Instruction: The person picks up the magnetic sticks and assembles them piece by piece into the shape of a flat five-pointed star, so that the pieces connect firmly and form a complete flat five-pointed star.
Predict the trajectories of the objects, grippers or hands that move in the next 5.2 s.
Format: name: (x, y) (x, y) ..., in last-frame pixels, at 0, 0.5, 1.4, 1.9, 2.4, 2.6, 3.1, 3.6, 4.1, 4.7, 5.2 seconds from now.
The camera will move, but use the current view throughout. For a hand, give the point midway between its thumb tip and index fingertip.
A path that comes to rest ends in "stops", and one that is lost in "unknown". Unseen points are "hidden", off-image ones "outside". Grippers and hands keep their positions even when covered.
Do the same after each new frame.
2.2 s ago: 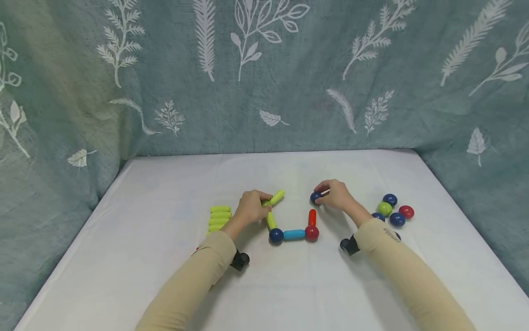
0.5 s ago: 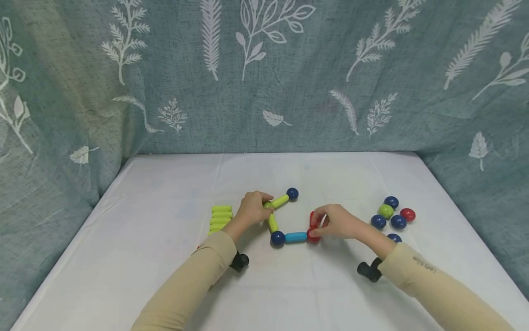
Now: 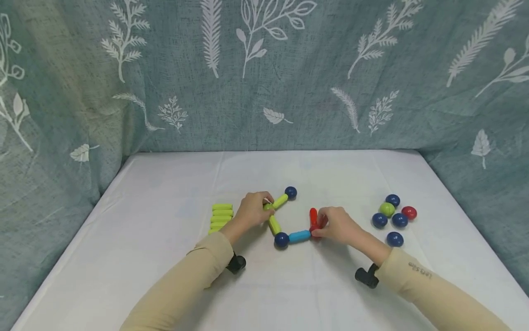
dark blue magnetic ball: (290, 193) (279, 198) (270, 210) (271, 210) (271, 210) (271, 210) (271, 210) (271, 210) (273, 205) stops
lime green magnetic stick: (222, 207) (222, 207) (222, 207) (222, 207) (225, 201) (235, 197) (279, 194) (283, 198) stops
left hand: (264, 206) (267, 225) (262, 230) (212, 201) (211, 201) (220, 196) (262, 194) (268, 200) stops
right hand: (303, 228) (311, 215) (306, 207) (306, 206) (305, 207) (304, 207) (305, 208) (307, 208) (306, 207) (312, 203) (346, 209)

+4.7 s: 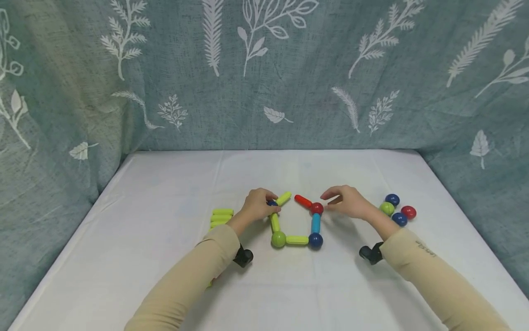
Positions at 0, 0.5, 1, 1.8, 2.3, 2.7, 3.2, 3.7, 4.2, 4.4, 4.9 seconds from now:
dark blue magnetic ball: (272, 204) (272, 204) (272, 205) (270, 205) (269, 205) (269, 206) (269, 206) (270, 206) (267, 208) (266, 210) (264, 218)
lime green magnetic stick: (283, 199) (284, 198) (283, 198) (282, 199) (281, 198) (282, 199) (283, 199) (281, 200) (276, 200) (275, 202) (271, 209)
dark blue magnetic ball: hidden (395, 239) (394, 238) (335, 208) (301, 190) (293, 189) (293, 190) (290, 191) (285, 190) (283, 192) (276, 196)
left hand: (269, 202) (269, 201) (269, 201) (267, 203) (266, 203) (267, 204) (267, 204) (266, 204) (263, 205) (262, 207) (259, 213)
right hand: (312, 202) (346, 208) (376, 234) (323, 205) (291, 187) (283, 187) (293, 204) (295, 199) (298, 198) (298, 196) (302, 220)

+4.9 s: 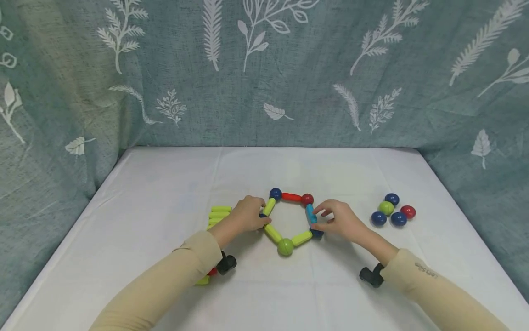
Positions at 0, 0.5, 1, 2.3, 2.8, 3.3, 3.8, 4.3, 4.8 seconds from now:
dark blue magnetic ball: (263, 216) (267, 218) (268, 223) (268, 223) (268, 223) (268, 223) (272, 234) (290, 241) (299, 242)
lime green magnetic stick: (269, 207) (270, 207) (272, 208) (272, 208) (272, 208) (272, 208) (271, 217) (279, 227) (283, 232)
dark blue magnetic ball: (275, 194) (274, 194) (276, 195) (276, 195) (276, 195) (277, 195) (271, 202) (269, 213) (271, 220)
lime green magnetic stick: (222, 209) (222, 209) (222, 209) (283, 181) (286, 185) (285, 186) (275, 189) (263, 196) (261, 203)
left hand: (258, 211) (259, 219) (225, 197) (269, 180) (272, 185) (266, 190) (260, 199) (259, 212) (260, 221)
right hand: (301, 218) (306, 219) (308, 217) (309, 218) (310, 219) (310, 218) (311, 210) (309, 196) (303, 191)

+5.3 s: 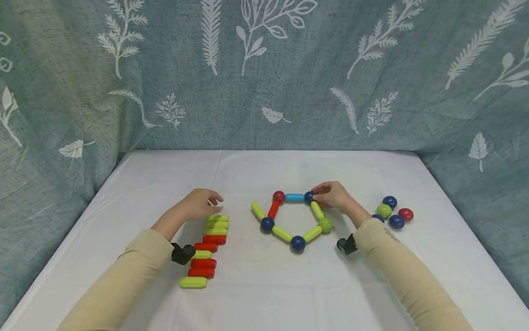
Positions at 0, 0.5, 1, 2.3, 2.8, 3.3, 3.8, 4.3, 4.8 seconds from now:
dark blue magnetic ball: (298, 244) (298, 244) (298, 244) (298, 244) (292, 245) (273, 238) (266, 234) stops
lime green magnetic stick: (282, 234) (282, 234) (282, 234) (282, 234) (279, 233) (273, 222) stops
dark blue magnetic ball: (267, 224) (267, 224) (267, 224) (267, 224) (266, 219) (274, 206) stops
lime green magnetic stick: (258, 211) (258, 211) (258, 211) (261, 215) (270, 204) (279, 193) (285, 192) stops
lime green magnetic stick: (218, 218) (221, 210) (251, 193) (265, 198) (266, 196) (291, 190) (301, 193) stops
left hand: (213, 205) (209, 208) (237, 193) (254, 205) (258, 220) (264, 206) stops
right hand: (302, 193) (302, 193) (301, 193) (300, 192) (302, 197) (313, 220) (312, 232) (320, 226) (379, 199)

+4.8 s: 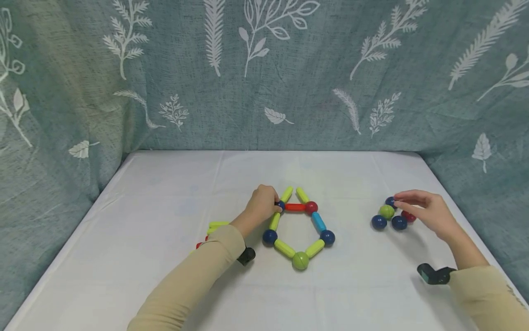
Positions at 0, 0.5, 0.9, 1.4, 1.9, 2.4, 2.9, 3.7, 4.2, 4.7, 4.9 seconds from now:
dark blue magnetic ball: (269, 237) (269, 237) (269, 237) (269, 237) (269, 237) (269, 237) (269, 237) (269, 237) (268, 243) (289, 257) (294, 254)
lime green magnetic stick: (274, 222) (274, 222) (274, 222) (274, 222) (274, 222) (274, 222) (274, 222) (274, 222) (272, 226) (278, 241) (280, 241)
dark blue magnetic ball: (280, 207) (280, 207) (280, 207) (280, 207) (280, 207) (280, 207) (280, 207) (279, 207) (276, 210) (269, 225) (270, 226)
lime green magnetic stick: (303, 195) (303, 195) (303, 195) (303, 195) (303, 195) (303, 195) (303, 195) (303, 195) (297, 197) (273, 203) (269, 203)
red magnetic ball: (408, 216) (408, 216) (408, 216) (397, 192) (330, 176) (299, 178) (293, 185) (294, 186) (287, 187) (258, 200) (252, 202)
left hand: (269, 206) (269, 206) (269, 205) (270, 205) (269, 206) (270, 206) (269, 206) (269, 206) (267, 209) (257, 228) (258, 228)
right hand: (381, 200) (394, 206) (393, 210) (381, 188) (319, 174) (288, 177) (283, 183) (309, 211) (315, 232) (310, 209) (306, 203)

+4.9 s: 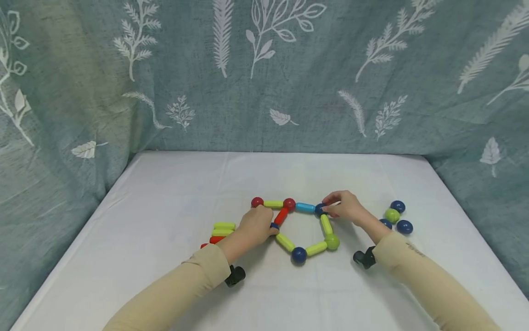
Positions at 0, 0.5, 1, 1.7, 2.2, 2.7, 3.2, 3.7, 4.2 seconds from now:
lime green magnetic stick: (225, 226) (225, 226) (225, 226) (224, 224) (247, 194) (291, 184) (294, 188) stops
left hand: (263, 229) (263, 228) (224, 218) (212, 221) (234, 195) (276, 185) (279, 191) (279, 190) (279, 196)

